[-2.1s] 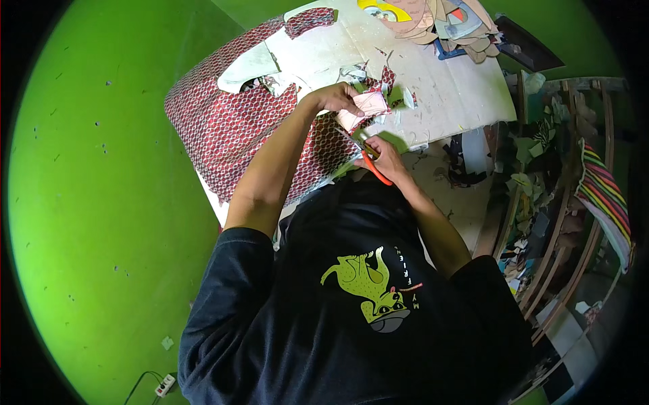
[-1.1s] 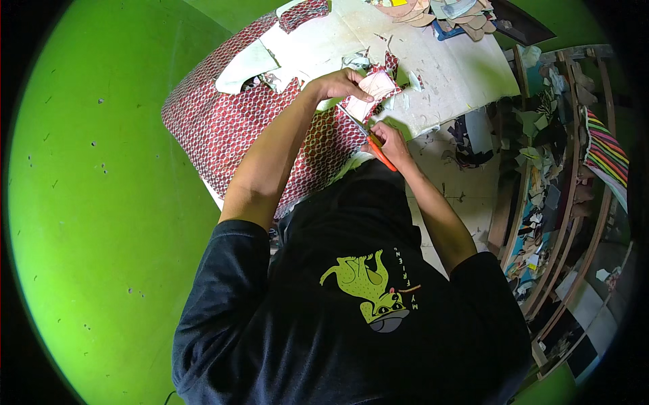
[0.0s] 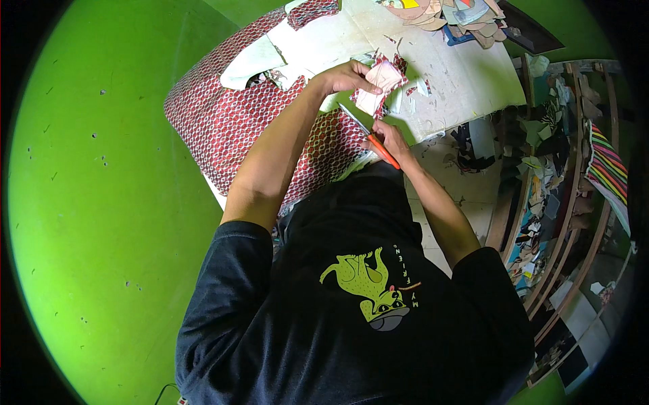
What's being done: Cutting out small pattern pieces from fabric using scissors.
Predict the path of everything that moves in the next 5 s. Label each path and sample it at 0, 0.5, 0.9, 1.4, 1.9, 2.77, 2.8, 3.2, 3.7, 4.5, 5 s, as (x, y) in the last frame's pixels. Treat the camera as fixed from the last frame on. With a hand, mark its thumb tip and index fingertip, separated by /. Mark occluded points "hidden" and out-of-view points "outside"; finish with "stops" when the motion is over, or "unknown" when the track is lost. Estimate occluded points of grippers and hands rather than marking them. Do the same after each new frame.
orange and yellow handled scissors: (370, 136) (397, 95) (382, 76) (406, 97) (402, 96) (399, 102) (398, 101) (395, 89) (400, 87) (411, 91) (408, 88)
pale pink paper pattern template: (377, 87) (353, 69) (339, 77) (318, 53) (325, 46) (326, 52) (326, 51) (334, 47) (349, 53) (359, 54) (356, 57)
small red patterned fabric piece: (379, 88) (355, 69) (338, 75) (318, 51) (325, 44) (326, 51) (325, 50) (333, 46) (349, 53) (359, 54) (356, 57)
left hand: (379, 94)/(382, 90) (361, 74)/(360, 66) (350, 74)/(337, 65) (330, 50)/(315, 41) (337, 44)/(324, 34) (337, 49)/(323, 38) (337, 48)/(323, 38) (346, 44)/(332, 31) (358, 49)/(347, 35) (365, 49)/(361, 42) (362, 51)/(351, 34)
right hand: (361, 148)/(373, 133) (381, 106)/(382, 92) (367, 97)/(366, 78) (401, 129)/(402, 93) (397, 126)/(402, 97) (389, 127)/(402, 102) (387, 127)/(402, 102) (386, 119)/(396, 92) (386, 111)/(388, 89) (381, 102)/(377, 82) (386, 116)/(381, 82)

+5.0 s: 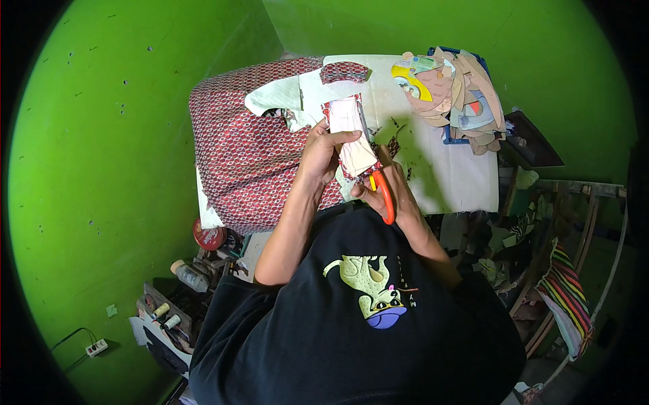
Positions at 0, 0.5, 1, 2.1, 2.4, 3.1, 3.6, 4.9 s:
orange and yellow handled scissors: (377, 175) (384, 179) (396, 158) (387, 173) (385, 173) (395, 172) (397, 184) (411, 144)
pale pink paper pattern template: (351, 136) (357, 140) (334, 141) (327, 151) (325, 151) (326, 155) (324, 168) (346, 136)
small red patterned fabric piece: (351, 136) (357, 140) (334, 139) (327, 149) (325, 149) (326, 152) (324, 166) (346, 134)
left hand: (356, 134)/(355, 115) (363, 137)/(361, 121) (345, 146)/(343, 119) (331, 161)/(347, 142) (330, 158)/(344, 141) (328, 164)/(344, 146) (324, 184)/(342, 169) (325, 135)/(329, 126)
right hand: (349, 192)/(362, 162) (353, 188)/(363, 158) (380, 192)/(387, 150) (379, 227)/(389, 173) (377, 227)/(387, 172) (370, 219)/(394, 175) (380, 241)/(398, 177) (378, 161)/(397, 140)

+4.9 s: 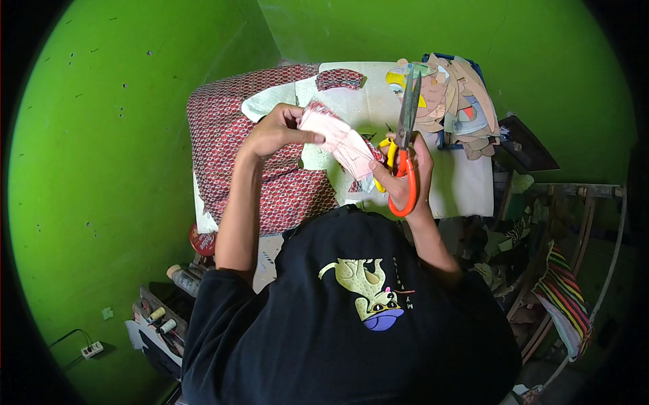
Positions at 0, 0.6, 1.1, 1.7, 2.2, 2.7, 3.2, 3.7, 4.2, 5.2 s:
orange and yellow handled scissors: (403, 148) (399, 152) (382, 174) (376, 179) (388, 182) (410, 181) (427, 177) (415, 186) (397, 184) (408, 159)
pale pink paper pattern template: (340, 141) (345, 123) (327, 104) (330, 105) (343, 108) (364, 130) (376, 148) (380, 149) (361, 141) (348, 155)
small red patterned fabric piece: (340, 139) (347, 122) (330, 102) (332, 104) (345, 107) (364, 128) (377, 146) (381, 147) (362, 139) (349, 153)
left hand: (319, 140)/(323, 131) (353, 139)/(340, 106) (354, 130)/(315, 86) (355, 129)/(316, 87) (368, 135)/(326, 90) (394, 155)/(345, 111) (397, 177)/(360, 124) (396, 187)/(379, 125) (371, 180)/(362, 117) (329, 197)/(357, 144)
right hand: (370, 165)/(388, 144) (368, 160)/(385, 144) (354, 194)/(373, 166) (346, 205)/(367, 171) (362, 211)/(381, 179) (391, 218)/(412, 186) (422, 219)/(418, 176) (400, 230)/(403, 171) (373, 223)/(391, 175) (405, 205)/(406, 167)

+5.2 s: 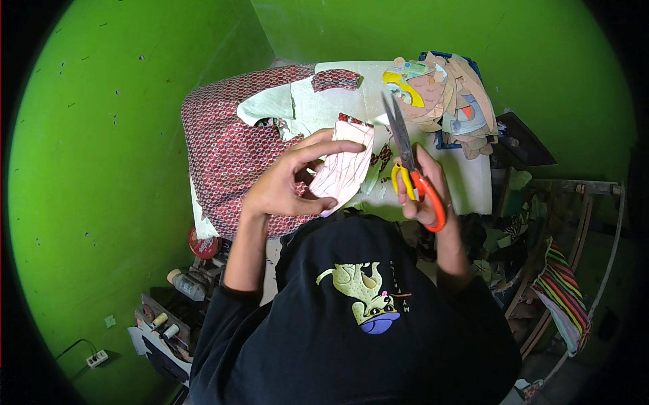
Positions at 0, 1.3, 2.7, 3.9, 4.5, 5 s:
orange and yellow handled scissors: (409, 167) (397, 191) (399, 191) (396, 195) (367, 186) (365, 184)
pale pink paper pattern template: (347, 165) (332, 183) (339, 189) (338, 191) (354, 144) (349, 135)
small red patterned fabric piece: (348, 163) (333, 181) (339, 188) (338, 190) (352, 143) (345, 133)
left hand: (329, 209)/(357, 153) (285, 222)/(354, 178) (286, 223)/(354, 186) (286, 227)/(359, 187) (355, 185)/(368, 130) (364, 153)/(330, 110)
right hand: (407, 217)/(407, 173) (410, 251)/(399, 191) (432, 263)/(394, 195) (400, 256)/(396, 196) (366, 181)/(375, 170) (371, 189)/(371, 173)

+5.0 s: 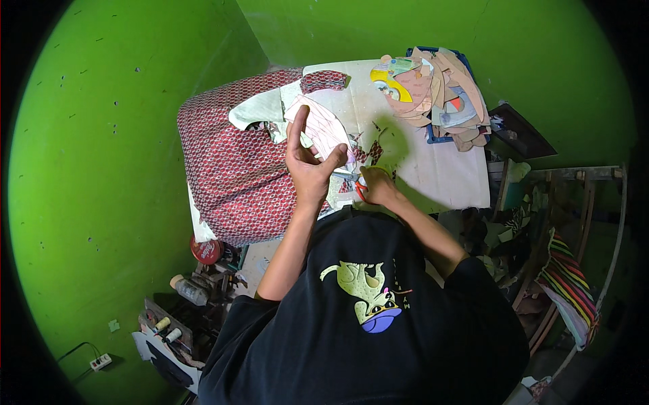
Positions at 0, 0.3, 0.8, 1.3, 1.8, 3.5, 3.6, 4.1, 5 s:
pale pink paper pattern template: (323, 129) (329, 128) (349, 122) (348, 160) (349, 171) stops
small red patterned fabric piece: (323, 129) (328, 128) (336, 135) (294, 127) (313, 131) (322, 84) stops
left hand: (342, 147)/(307, 107) (322, 136)/(302, 113) (316, 129)/(315, 130) (276, 138)/(286, 140) (292, 139)/(305, 144) (304, 85)/(302, 87) (315, 86)/(301, 80) (320, 95)/(315, 78) (333, 163)/(329, 151)
right hand: (363, 187)/(363, 171) (358, 158)/(359, 149) (364, 132)/(365, 124) (365, 160)/(365, 152) (334, 136)/(337, 135) (342, 84)/(346, 79) (344, 85)/(349, 80) (338, 92)/(326, 79) (344, 150)/(345, 146)

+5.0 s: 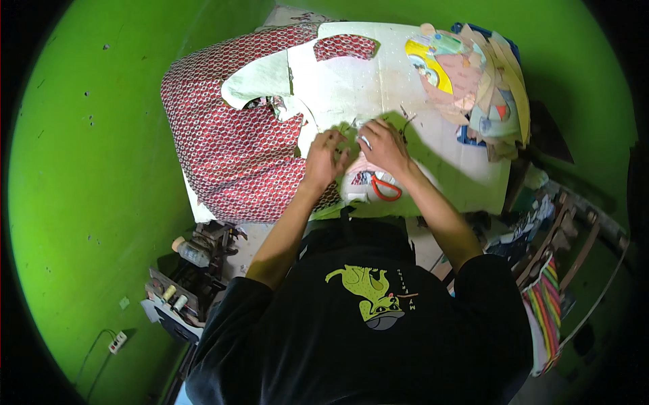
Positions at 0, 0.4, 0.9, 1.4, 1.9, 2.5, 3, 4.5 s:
orange and yellow handled scissors: (379, 182) (379, 182) (387, 184) (407, 177) (409, 188) (409, 188) (409, 188) (414, 182)
pale pink paper pattern template: (361, 163) (362, 162) (390, 159) (423, 161) (398, 156) (319, 185) (336, 181) (355, 131)
large red patterned fabric sheet: (244, 130) (244, 130) (244, 130) (244, 130) (244, 130) (252, 137) (256, 137) (255, 147)
bunch of fabric scraps: (379, 145) (379, 145) (388, 143) (408, 146) stops
left hand: (346, 152)/(343, 137) (349, 176)/(354, 158) (330, 198)/(317, 165) (355, 201)/(349, 160) (275, 183)/(248, 180) (210, 198)/(218, 192) (223, 199)/(221, 195) (345, 200)/(352, 182)
right hand: (362, 141)/(363, 135) (376, 170)/(372, 158) (402, 170)/(399, 159) (427, 174)/(430, 163) (411, 159)/(412, 156) (330, 174)/(336, 168) (347, 167)/(356, 162) (423, 184)/(428, 164)

